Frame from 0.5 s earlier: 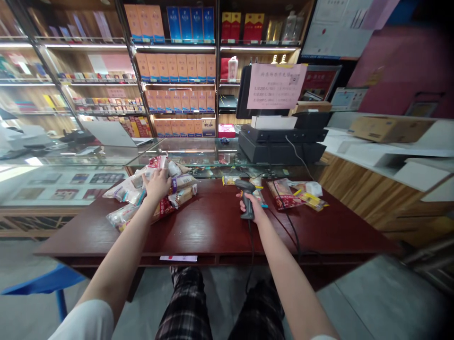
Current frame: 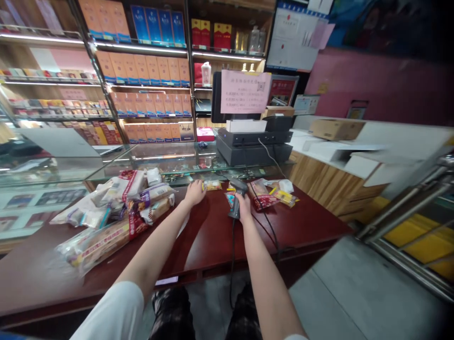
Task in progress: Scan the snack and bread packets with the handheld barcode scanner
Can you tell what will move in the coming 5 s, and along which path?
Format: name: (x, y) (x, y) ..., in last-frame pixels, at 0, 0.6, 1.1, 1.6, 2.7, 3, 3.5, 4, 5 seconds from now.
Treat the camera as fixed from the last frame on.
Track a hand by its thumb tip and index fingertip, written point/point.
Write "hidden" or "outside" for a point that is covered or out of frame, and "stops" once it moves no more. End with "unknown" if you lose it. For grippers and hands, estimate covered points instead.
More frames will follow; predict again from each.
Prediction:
black handheld barcode scanner: (238, 195) (239, 195) (233, 195) (220, 203) (218, 207) (222, 202) (222, 202) (223, 202) (241, 192)
small yellow-edged snack packet: (211, 186) (214, 186) (198, 190) (188, 194) (189, 195) (184, 193) (132, 190) (132, 195) (131, 196)
left hand: (205, 190)/(204, 183) (212, 191)/(206, 187) (196, 195)/(193, 186) (187, 203)/(185, 187) (185, 204)/(189, 190) (183, 202)/(182, 188) (150, 195)/(147, 184) (158, 194)/(141, 185) (221, 202)/(219, 192)
right hand: (235, 193)/(234, 192) (235, 194)/(235, 193) (231, 194)/(231, 193) (218, 203)/(215, 201) (214, 208)/(212, 206) (220, 204)/(217, 200) (220, 204)/(217, 201) (221, 203)/(219, 200) (238, 194)/(238, 191)

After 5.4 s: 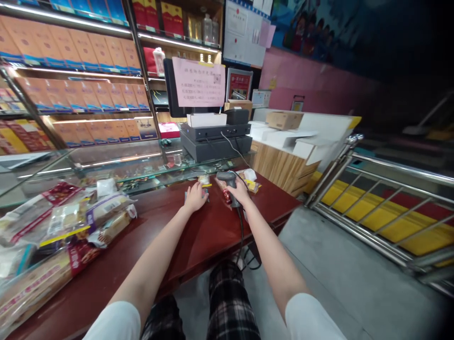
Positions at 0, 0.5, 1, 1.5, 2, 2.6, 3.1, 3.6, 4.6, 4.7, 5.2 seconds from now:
black handheld barcode scanner: (230, 185) (244, 183) (245, 181) (235, 180) (221, 186) (212, 193) (183, 198) (186, 194) (172, 193) (173, 192) (184, 193)
small teal-edged snack packet: (194, 197) (194, 195) (200, 192) (201, 192) (176, 205) (174, 212) (156, 204) (141, 195) (141, 193) (141, 194) (92, 182)
red and clear bread packet: (226, 194) (230, 185) (229, 185) (227, 191) (211, 198) (202, 201) (198, 208) stops
left hand: (207, 194)/(204, 185) (214, 191)/(208, 182) (217, 189)/(210, 180) (220, 191)/(217, 182) (205, 199)/(201, 188) (176, 203)/(173, 192) (163, 209)/(158, 197) (148, 195)/(153, 197) (143, 196)/(150, 197) (144, 197)/(151, 198) (105, 197)/(96, 187)
right hand: (228, 187)/(227, 178) (238, 180)/(238, 174) (239, 178)/(239, 175) (231, 181)/(231, 180) (217, 189)/(217, 187) (203, 185)/(204, 185) (174, 194)/(176, 194) (180, 191)/(179, 192) (162, 194)/(166, 192) (163, 192)/(168, 190) (180, 188)/(182, 191)

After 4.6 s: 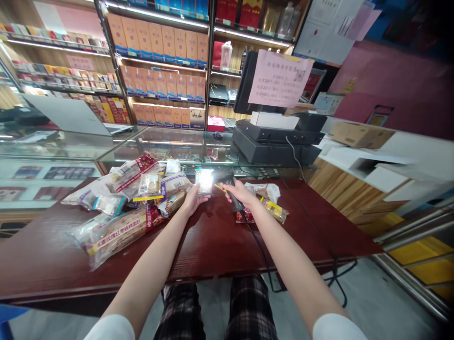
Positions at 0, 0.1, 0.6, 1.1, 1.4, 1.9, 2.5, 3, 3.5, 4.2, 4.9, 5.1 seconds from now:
black handheld barcode scanner: (231, 189) (232, 188) (241, 191) (250, 190) (255, 190) (253, 190) (253, 189) (249, 193) (246, 195) (249, 194) stops
small teal-edged snack packet: (204, 180) (204, 181) (176, 160) (165, 172) stops
small yellow-edged snack packet: (221, 187) (221, 187) (221, 187) (221, 187) (221, 187) (221, 187) (221, 186) (210, 181) (209, 183) (214, 181) (167, 172) (164, 171)
left hand: (200, 183)/(205, 185) (201, 183)/(206, 186) (177, 176)/(172, 165) (167, 181)/(165, 166) (178, 181)/(176, 173) (219, 198)/(219, 187) (224, 193)/(216, 184) (210, 191)/(207, 179) (206, 193)/(204, 182) (213, 192)/(209, 180) (174, 180)/(168, 168) (176, 183)/(173, 167)
right hand: (222, 187)/(224, 186) (224, 185)/(226, 184) (239, 186)/(237, 189) unknown

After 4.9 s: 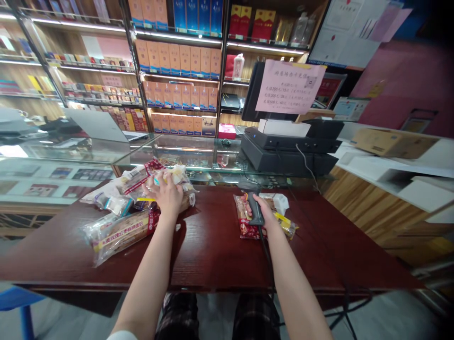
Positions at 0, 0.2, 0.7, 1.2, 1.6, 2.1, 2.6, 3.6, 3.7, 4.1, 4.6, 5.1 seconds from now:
black handheld barcode scanner: (254, 202) (255, 202) (265, 203) (253, 202) (259, 198) (258, 199) (254, 201) (253, 203) (255, 202) (265, 198) (283, 203) (277, 205)
small yellow-edged snack packet: (172, 177) (170, 176) (175, 176) (183, 185) stops
red and clear bread packet: (248, 218) (248, 218) (248, 218) (239, 212) (234, 207) (220, 193) (216, 186) (215, 188) (215, 188) (178, 157) (159, 168) (162, 168)
small yellow snack packet: (285, 225) (285, 225) (285, 225) (285, 225) (285, 225) (285, 225) (285, 225) (285, 225) (285, 225) (285, 225) (273, 219) (269, 217)
white wrapped bread packet: (277, 202) (277, 202) (277, 202) (277, 202) (277, 202) (277, 202) (277, 202) (277, 202) (277, 202) (277, 202) (265, 199) (260, 197)
left hand: (176, 185)/(172, 173) (178, 188)/(177, 172) (187, 186)/(184, 177) (235, 218)/(231, 208) (225, 210)/(227, 200) (211, 197)/(213, 193) (206, 193)/(213, 189) (205, 191)/(213, 187) (205, 190)/(213, 187) (185, 177)/(178, 165) (169, 173)/(160, 167) (210, 195)/(214, 192)
right hand: (252, 195)/(244, 198) (253, 194)/(244, 198) (263, 196)/(256, 200) (251, 196)/(245, 198) (258, 192)/(252, 193) (257, 192)/(252, 194) (253, 195)/(248, 195) (250, 197)/(247, 197) (252, 196)/(249, 196) (265, 192)/(259, 192) (277, 196)/(275, 198) (272, 202)/(272, 203)

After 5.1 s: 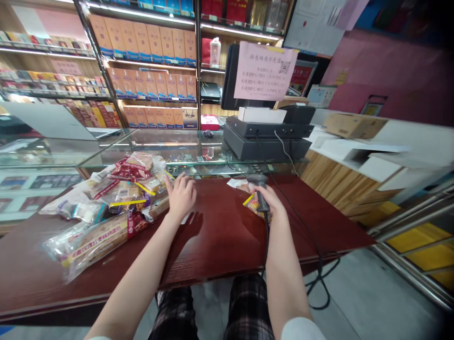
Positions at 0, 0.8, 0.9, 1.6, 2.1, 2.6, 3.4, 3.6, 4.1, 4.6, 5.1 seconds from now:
black handheld barcode scanner: (260, 191) (250, 185) (249, 185) (241, 191) (229, 195) (227, 197) (234, 191) (233, 191) (234, 190) (250, 185) (247, 187)
small yellow snack packet: (253, 203) (218, 199) (220, 200) (196, 184) (195, 182) (196, 182) (160, 170) (163, 172) (172, 183) (180, 193) (180, 193)
white wrapped bread packet: (243, 185) (233, 184) (239, 183) (239, 183) (239, 183) (239, 183) (239, 183) (239, 183) (239, 183) (234, 184) (228, 190)
left hand: (194, 188)/(198, 185) (217, 206)/(217, 192) (215, 209)/(218, 194) (194, 183)/(198, 184) (193, 184)/(195, 181) (193, 184)/(196, 180) (167, 176)/(172, 171) (172, 178)/(177, 174) (204, 197)/(200, 196) (207, 198)/(210, 190) (210, 201)/(212, 189)
right hand: (255, 188)/(255, 189) (250, 180)/(244, 183) (248, 180)/(242, 183) (236, 187)/(234, 186) (225, 194)/(223, 193) (223, 196)/(222, 194) (231, 189)/(228, 187) (231, 189)/(228, 186) (233, 188)/(231, 187) (246, 183)/(247, 182) (243, 185)/(244, 183)

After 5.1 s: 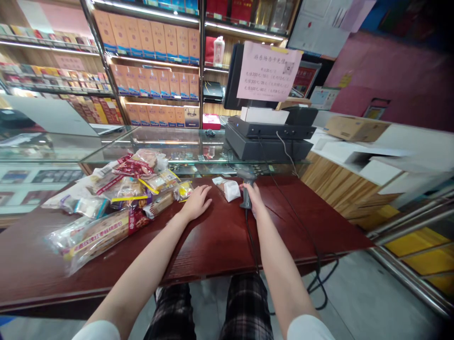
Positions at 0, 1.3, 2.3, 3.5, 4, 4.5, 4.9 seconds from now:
black handheld barcode scanner: (247, 187) (245, 188) (234, 192) (237, 188) (213, 189) (190, 182) (176, 191)
white wrapped bread packet: (228, 189) (208, 175) (203, 174) (200, 184) (198, 183) (198, 183) (195, 186)
left hand: (210, 200)/(212, 188) (199, 193)/(198, 179) (195, 192)/(192, 177) (210, 195)/(204, 179) (213, 192)/(213, 186) (186, 174)/(198, 180) (175, 184)/(184, 194)
right hand: (243, 184)/(244, 182) (243, 184)/(238, 183) (231, 192)/(230, 192) (240, 184)/(232, 184) (215, 193)/(214, 184) (214, 192)/(220, 182) (193, 192)/(210, 177)

